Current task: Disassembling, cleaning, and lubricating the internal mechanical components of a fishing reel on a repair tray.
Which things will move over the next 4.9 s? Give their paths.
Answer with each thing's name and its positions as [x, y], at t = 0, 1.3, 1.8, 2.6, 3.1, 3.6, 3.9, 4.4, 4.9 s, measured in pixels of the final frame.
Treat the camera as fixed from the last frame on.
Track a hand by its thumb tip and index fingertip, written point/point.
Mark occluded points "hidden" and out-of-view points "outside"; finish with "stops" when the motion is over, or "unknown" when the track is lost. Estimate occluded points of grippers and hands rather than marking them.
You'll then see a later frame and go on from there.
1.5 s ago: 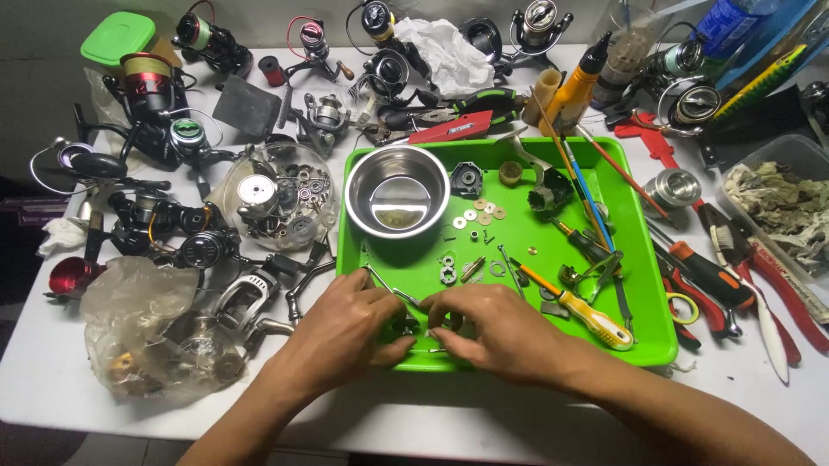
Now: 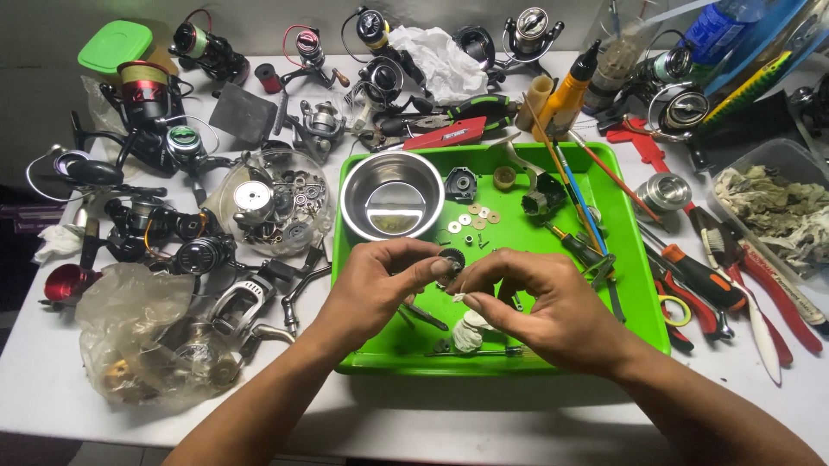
round metal drive gear: [449, 263] [450, 302] [440, 287] [441, 292] [444, 290] [446, 294] [449, 286] stops
small scrap of white tissue: [460, 298] hidden hidden hidden hidden hidden [456, 283] [453, 278] hidden
left hand: [445, 263]/[449, 259] [461, 321]/[458, 296] [454, 301]/[441, 273] [457, 308]/[445, 269] [456, 308]/[444, 281] [458, 314]/[454, 280] [453, 305]/[446, 276] [458, 308]/[441, 281] [458, 310]/[449, 282]
right hand: [468, 300]/[463, 296] [460, 301]/[452, 281] [456, 292]/[459, 282] [467, 295]/[458, 286] [465, 293]/[463, 287] [458, 301]/[460, 290] [463, 291]/[471, 283] [461, 284]/[464, 279] [457, 284]/[462, 282]

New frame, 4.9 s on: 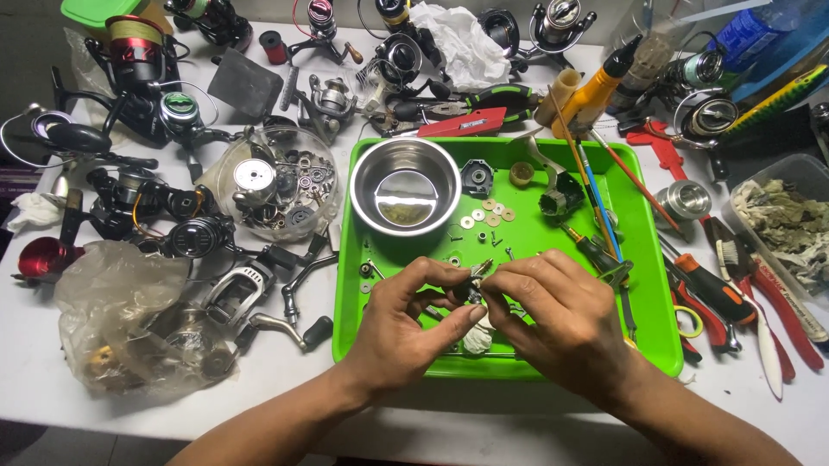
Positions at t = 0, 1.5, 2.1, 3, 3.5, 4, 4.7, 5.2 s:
round metal drive gear: [471, 291] [472, 294] [471, 292] [477, 323] [476, 323] [479, 301] [477, 326] [480, 335]
left hand: [478, 314]/[469, 282] [481, 312]/[481, 279] [488, 320]/[481, 266] [493, 343]/[489, 324] [490, 344]/[465, 309] [492, 322]/[480, 295] [480, 338]/[493, 316] [485, 357]/[499, 328]
right hand: [481, 287]/[488, 285] [486, 293]/[490, 289] [488, 292]/[490, 285] [488, 323]/[491, 316] [488, 322]/[495, 319] [493, 309]/[498, 302] [488, 313]/[489, 313] [509, 332]/[507, 324]

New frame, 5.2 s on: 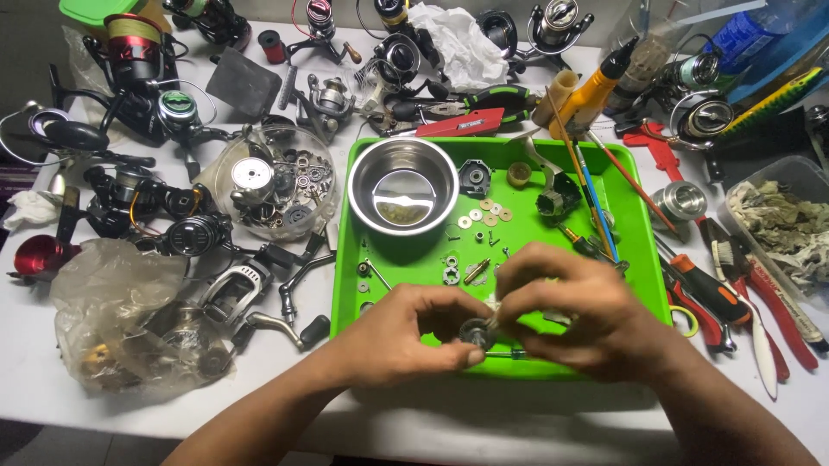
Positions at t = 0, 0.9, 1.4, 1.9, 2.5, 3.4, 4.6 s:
round metal drive gear: [477, 334] [473, 304] [482, 317] [484, 319] [486, 322] [484, 315] [487, 325]
small scrap of white tissue: [494, 311] [512, 280] [494, 305] [493, 305] [491, 305] [511, 292] [512, 291]
left hand: [482, 355]/[496, 326] [462, 325]/[474, 279] [470, 322]/[478, 308] [469, 318]/[479, 299] [473, 328]/[480, 315] [477, 328]/[478, 308] [475, 334]/[480, 320]
right hand: [506, 331]/[504, 322] [518, 292]/[523, 272] [504, 319]/[496, 308] [517, 321]/[491, 300] [509, 310]/[498, 299] [525, 300]/[515, 291] [531, 294]/[519, 293]

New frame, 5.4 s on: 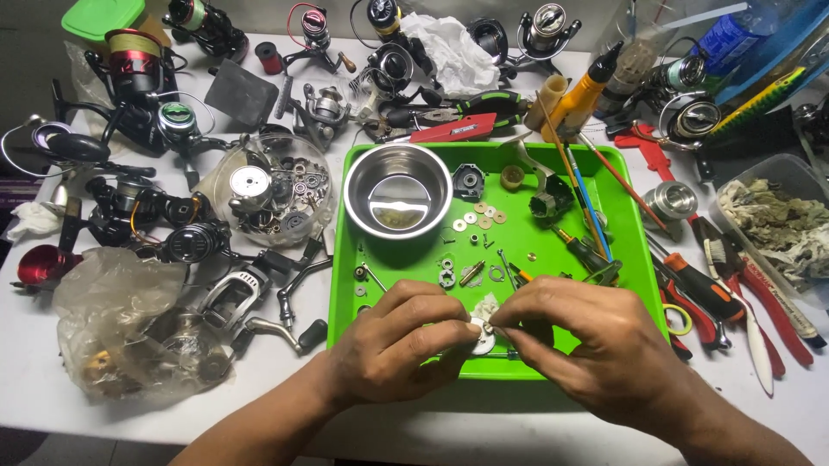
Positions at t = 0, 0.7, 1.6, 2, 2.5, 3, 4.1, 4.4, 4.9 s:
round metal drive gear: [481, 338] [488, 343] [482, 342] [476, 340] [475, 347] [484, 355] [477, 340] [478, 356] [481, 371]
small scrap of white tissue: [490, 326] hidden [500, 310] [506, 336] [505, 338] hidden [516, 301] [507, 310] hidden
left hand: [465, 342]/[470, 327] [473, 352]/[481, 329] [469, 348]/[472, 332] [466, 339]/[465, 328] [464, 348]/[461, 332] [470, 356]/[475, 341] [463, 349]/[470, 334] [462, 346]/[479, 365] [485, 384]/[471, 377]
right hand: [501, 336]/[496, 325] [512, 343]/[497, 331] [511, 311]/[503, 308] [515, 345]/[507, 337] [516, 347]/[500, 336] [506, 349]/[499, 337] [527, 306]/[518, 301] [520, 313]/[510, 310] [511, 361]/[502, 355]

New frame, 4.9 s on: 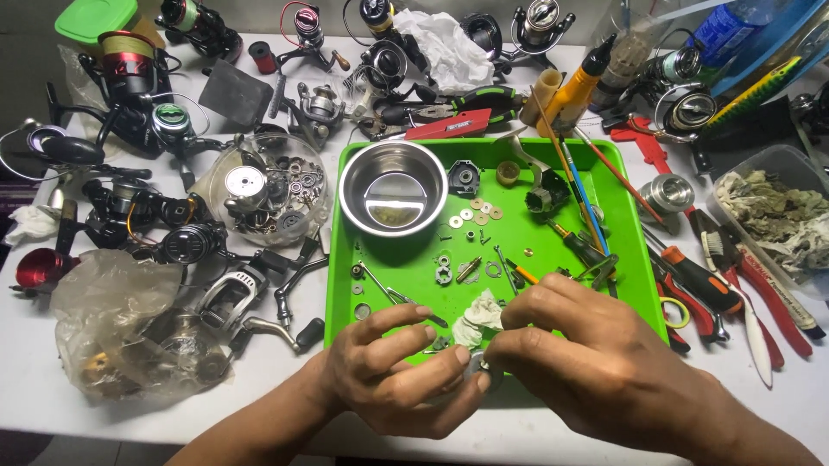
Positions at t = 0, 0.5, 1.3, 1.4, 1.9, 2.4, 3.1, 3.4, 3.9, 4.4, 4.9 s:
round metal drive gear: [477, 368] [481, 367] [427, 277] [433, 282] [447, 297] [448, 293] [448, 290] [439, 275] [424, 262] [418, 257] [401, 243]
small brown grease cup: [508, 172] [508, 172] [508, 172] [508, 172] [508, 172] [508, 172] [508, 172] [508, 172] [508, 172] [502, 173] [431, 259]
left hand: [481, 380]/[466, 373] [489, 371]/[467, 370] [425, 297]/[414, 264] [429, 300]/[420, 267] [444, 319]/[440, 280] [451, 314]/[443, 283] [451, 311]/[445, 288] [441, 293]/[437, 274] [424, 271]/[419, 261] [421, 263]/[415, 258] [404, 247]/[399, 242]
right hand: [505, 357]/[497, 351] [557, 364]/[545, 366] [814, 174]/outside [813, 183]/[828, 194] [654, 196]/[656, 169] [469, 300]/[470, 295] [466, 293]/[465, 297] [510, 244]/[508, 249] [524, 190]/[539, 167] [505, 184]/[533, 181] [439, 272]/[451, 246]

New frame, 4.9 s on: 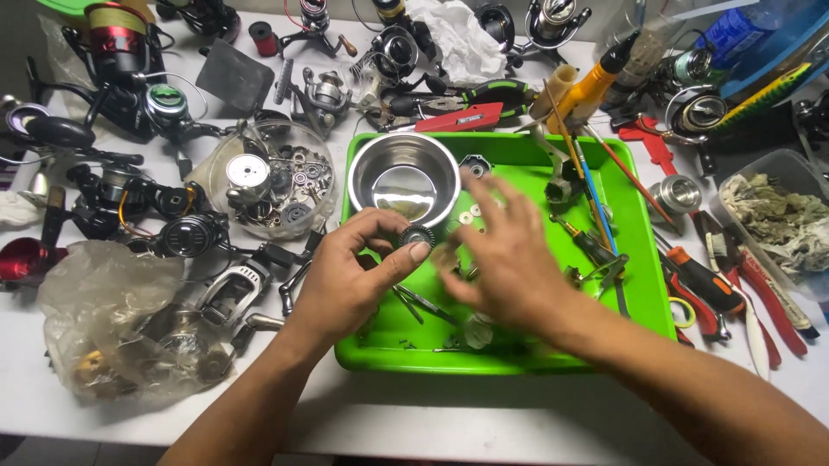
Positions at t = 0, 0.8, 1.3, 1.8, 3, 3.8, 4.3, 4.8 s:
round metal drive gear: [416, 241] [417, 250] [417, 252] [415, 252] [414, 258] [416, 262] [416, 258] [427, 272]
small brown grease cup: [444, 258] [431, 281] [431, 281] [431, 281] [431, 281] [431, 281] [431, 281] hidden
thin red paintbrush: [631, 175] [639, 186] [627, 178] [632, 177] [506, 287] [503, 289] [566, 283] [582, 309]
left hand: [421, 245]/[412, 239] [419, 258]/[413, 250] [420, 261]/[414, 253] [419, 259]/[414, 252] [424, 271]/[407, 264] [426, 276]/[410, 264] [426, 265]/[413, 264] [430, 274]/[421, 278]
right hand: [449, 270]/[461, 243] [646, 206]/[653, 203] [615, 189]/[628, 180] [632, 183]/[651, 180] [473, 286]/[458, 282] [472, 286]/[458, 281] [528, 281]/[506, 272] [543, 306]/[515, 291]

